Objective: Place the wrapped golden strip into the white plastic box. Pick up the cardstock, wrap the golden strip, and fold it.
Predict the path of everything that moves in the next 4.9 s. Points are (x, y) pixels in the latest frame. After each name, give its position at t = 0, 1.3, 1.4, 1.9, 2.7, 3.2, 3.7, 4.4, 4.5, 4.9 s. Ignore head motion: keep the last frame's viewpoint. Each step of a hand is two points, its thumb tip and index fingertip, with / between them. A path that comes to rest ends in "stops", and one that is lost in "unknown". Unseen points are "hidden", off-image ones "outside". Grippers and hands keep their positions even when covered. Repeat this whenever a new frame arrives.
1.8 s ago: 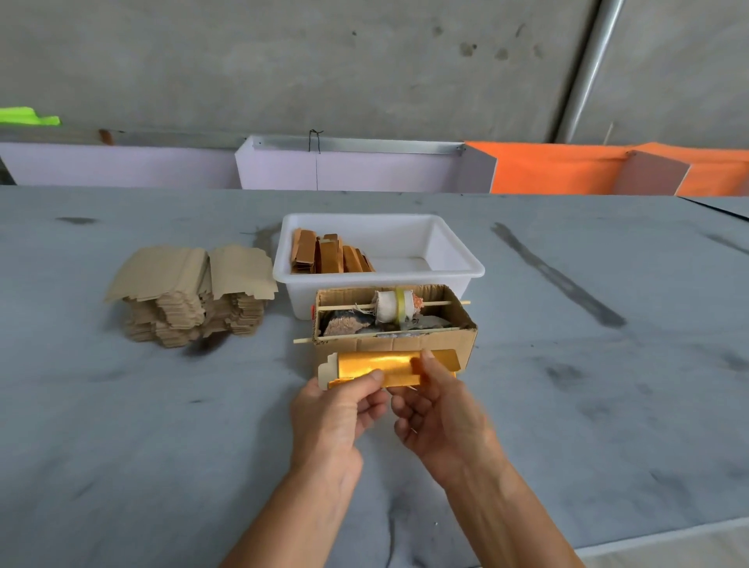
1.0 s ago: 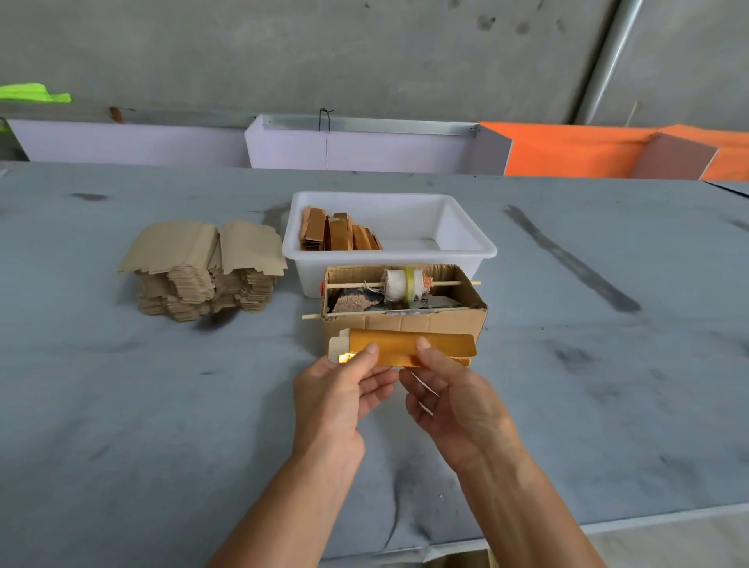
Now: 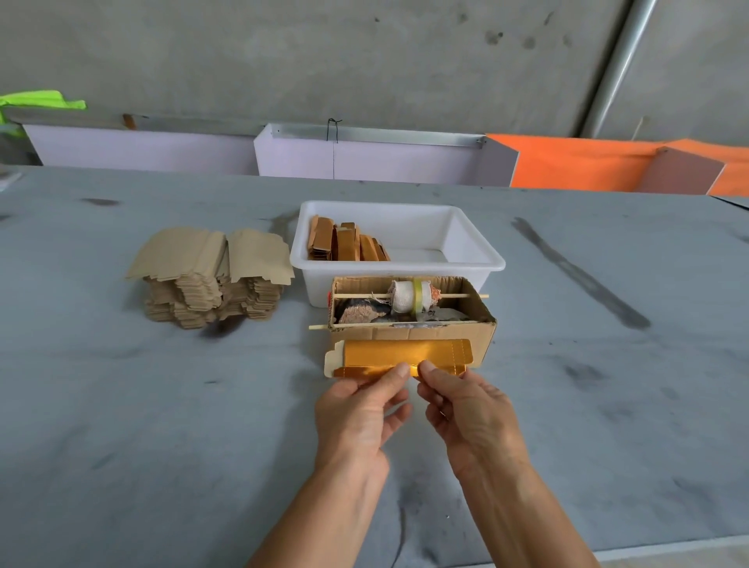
folded golden cardstock sleeve: (401, 356) (402, 349) (404, 351) (403, 338) (378, 223) (350, 230) (345, 238) stops
left hand: (410, 369)/(396, 370) (348, 338)/(351, 347) (351, 344)/(353, 347) (343, 332)/(336, 334) (351, 263)/(350, 257) (332, 242)/(325, 226) (329, 247)/(324, 229) (261, 310)/(260, 277) (256, 315)/(255, 283) (241, 320)/(240, 289)
right hand: (414, 367)/(433, 370) (441, 362)/(440, 363) (444, 359)/(445, 363) (443, 346)/(441, 352) (379, 233)/(379, 230) (356, 229)/(358, 231) (361, 238)/(357, 241) (257, 269)/(263, 250) (249, 272)/(266, 262) (258, 267)/(260, 274)

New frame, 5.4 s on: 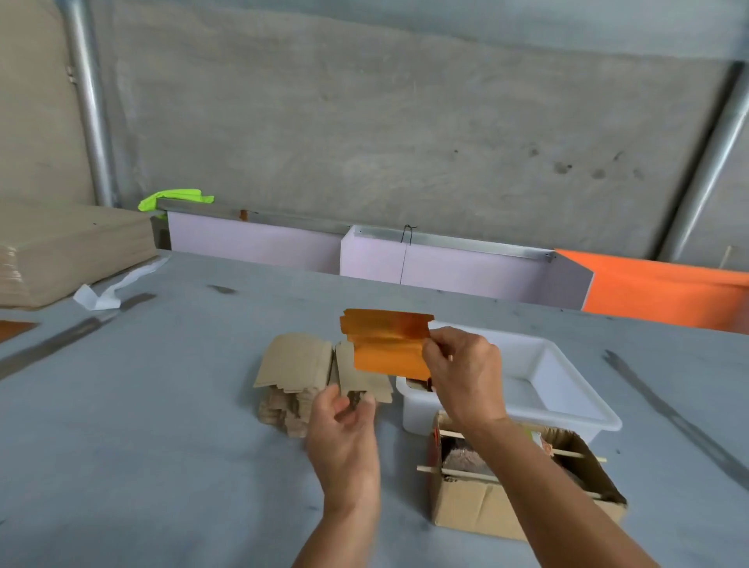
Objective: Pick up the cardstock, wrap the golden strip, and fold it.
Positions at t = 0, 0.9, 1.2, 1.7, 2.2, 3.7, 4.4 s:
golden cardstock blank with brown back: (387, 342) (516, 505) (514, 532) outside outside outside outside
left hand: (366, 393)/(342, 380) (471, 500)/(483, 504) (470, 539)/(497, 544) outside outside outside outside
right hand: (435, 344)/(438, 366) (586, 517)/(585, 522) (574, 560)/(573, 557) outside outside outside outside

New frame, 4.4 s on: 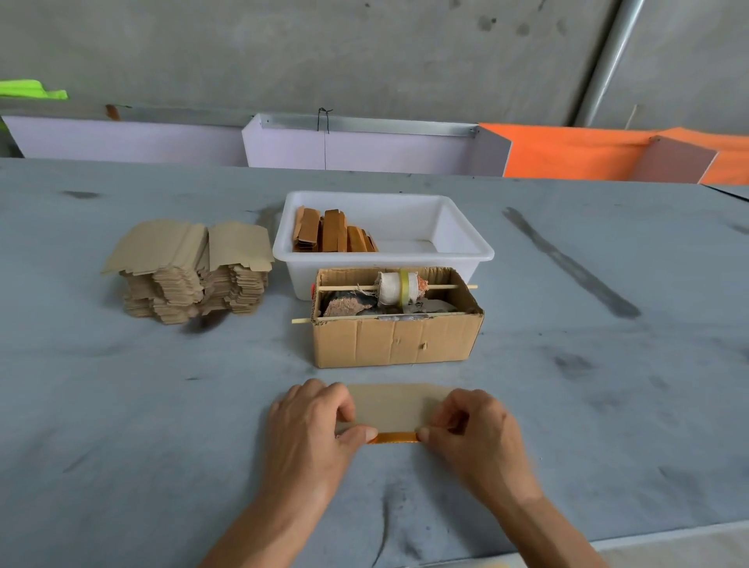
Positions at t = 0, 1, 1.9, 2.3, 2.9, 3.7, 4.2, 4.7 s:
left hand: (378, 426)/(356, 422) (372, 470)/(351, 486) (378, 392)/(370, 371) (380, 381)/(367, 365) (371, 385)/(380, 376) (354, 377)/(363, 377) (338, 415)/(344, 417) (370, 384)/(387, 370)
right hand: (419, 429)/(435, 431) (451, 438)/(432, 443) (429, 402)/(425, 378) (433, 402)/(421, 382) (427, 378)/(413, 378) (426, 382)/(423, 391) (442, 401)/(430, 406) (434, 395)/(399, 379)

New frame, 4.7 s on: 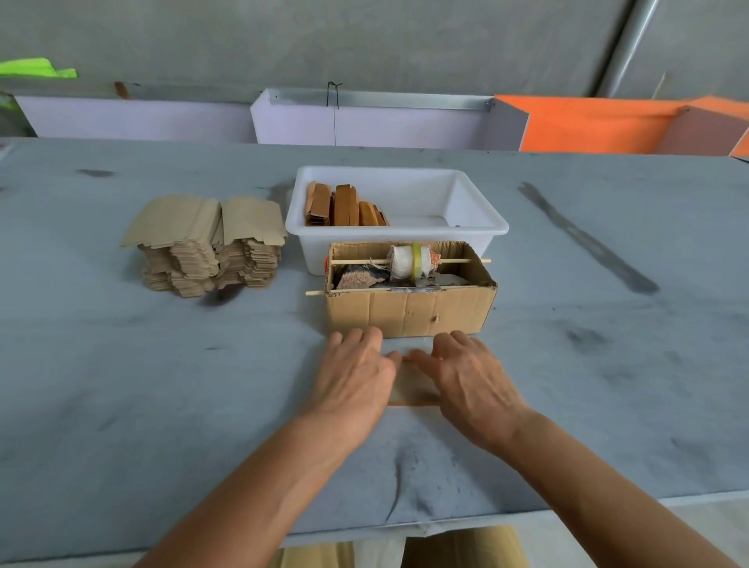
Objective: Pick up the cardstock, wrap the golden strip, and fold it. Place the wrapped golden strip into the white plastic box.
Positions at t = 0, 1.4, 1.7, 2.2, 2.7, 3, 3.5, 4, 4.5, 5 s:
golden cardstock blank with brown back: (408, 384) (406, 359) (400, 354) (409, 350) (413, 339) (416, 328) (409, 334) (400, 334) (395, 340) (405, 340)
left hand: (382, 354)/(399, 341) (367, 373)/(368, 360) (370, 355)/(366, 353) (376, 350)/(376, 350) (381, 333)/(380, 343) (384, 337)/(386, 348) (381, 341)/(379, 345) (378, 339)/(375, 344) (379, 344)/(371, 346) (388, 344)/(361, 320)
right hand: (445, 366)/(411, 350) (453, 381)/(456, 362) (462, 349)/(463, 357) (468, 351)/(462, 355) (460, 343)/(452, 348) (461, 339)/(449, 350) (454, 341)/(444, 352) (446, 354)/(445, 358) (440, 360)/(450, 351) (411, 352)/(428, 344)

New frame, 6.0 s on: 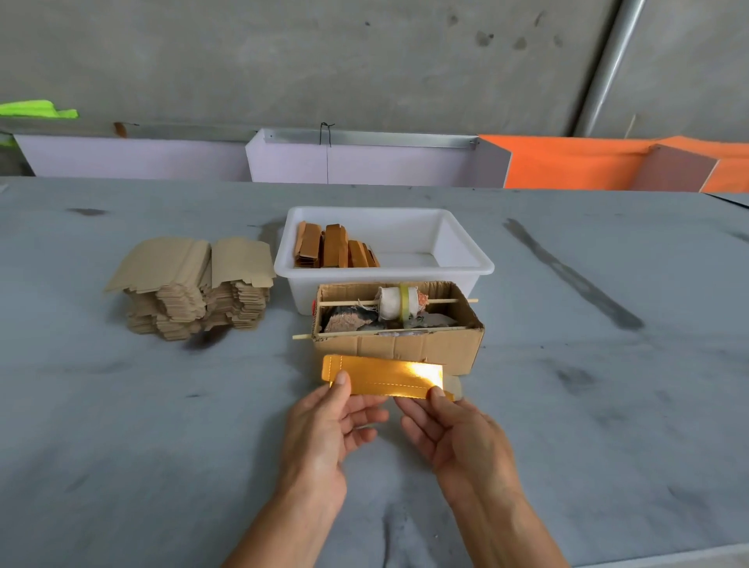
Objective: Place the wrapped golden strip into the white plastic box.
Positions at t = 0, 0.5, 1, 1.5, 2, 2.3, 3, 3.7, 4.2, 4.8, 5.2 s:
golden cardstock blank with brown back: (386, 377) (393, 374) (400, 392) (402, 382) (400, 398) (390, 391) (401, 393) (396, 377) (375, 363) stops
left hand: (349, 370)/(361, 385) (361, 384)/(360, 369) (370, 395)/(355, 385) (367, 397)/(354, 358) (405, 405)/(397, 388) (393, 401)/(388, 393) (399, 429)/(394, 391) (391, 387)/(380, 388) (370, 372)/(369, 371) (370, 365)/(366, 365) (368, 365)/(365, 364)
right hand: (424, 391)/(421, 389) (424, 399)/(437, 377) (427, 412)/(434, 391) (419, 405)/(447, 347) (417, 393)/(410, 397) (408, 407)/(397, 395) (407, 395)/(417, 402) (408, 385)/(413, 386) (403, 368)/(403, 379) (420, 305)/(427, 305) (409, 328)/(423, 317)

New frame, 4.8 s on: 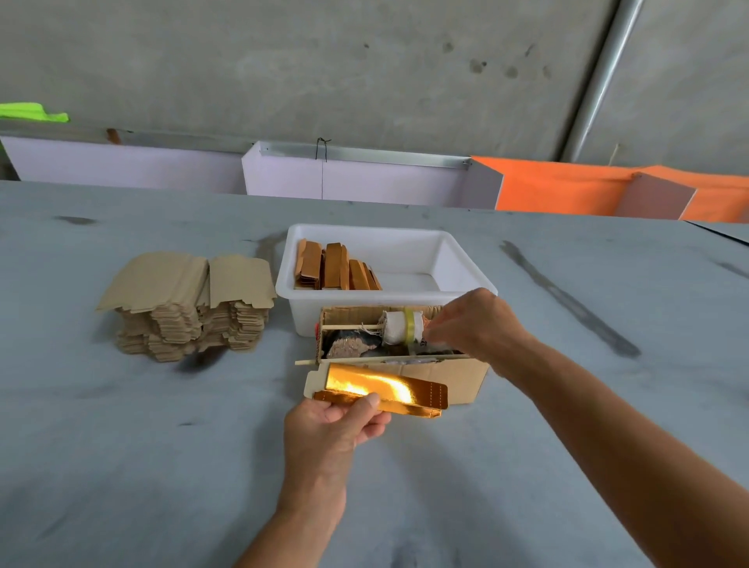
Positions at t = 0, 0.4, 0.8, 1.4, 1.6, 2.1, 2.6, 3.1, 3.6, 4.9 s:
piece of clear tape: hidden hidden hidden hidden hidden hidden hidden hidden (408, 334) (389, 377)
left hand: (376, 395)/(372, 395) (374, 395)/(371, 394) (375, 395)/(371, 394) (373, 397)/(373, 399) (375, 397)/(370, 397) (375, 398)/(372, 400) (375, 399)/(372, 400) (381, 400)/(376, 401) (386, 393)/(383, 397) (390, 387)/(378, 391)
right hand: (426, 332)/(433, 331) (414, 355)/(430, 345) (416, 358)/(426, 345) (418, 359)/(427, 346) (422, 353)/(434, 341) (412, 356)/(426, 350) (424, 358)/(429, 349) (421, 356)/(434, 343) (415, 350)/(427, 341) (406, 373)/(413, 384)

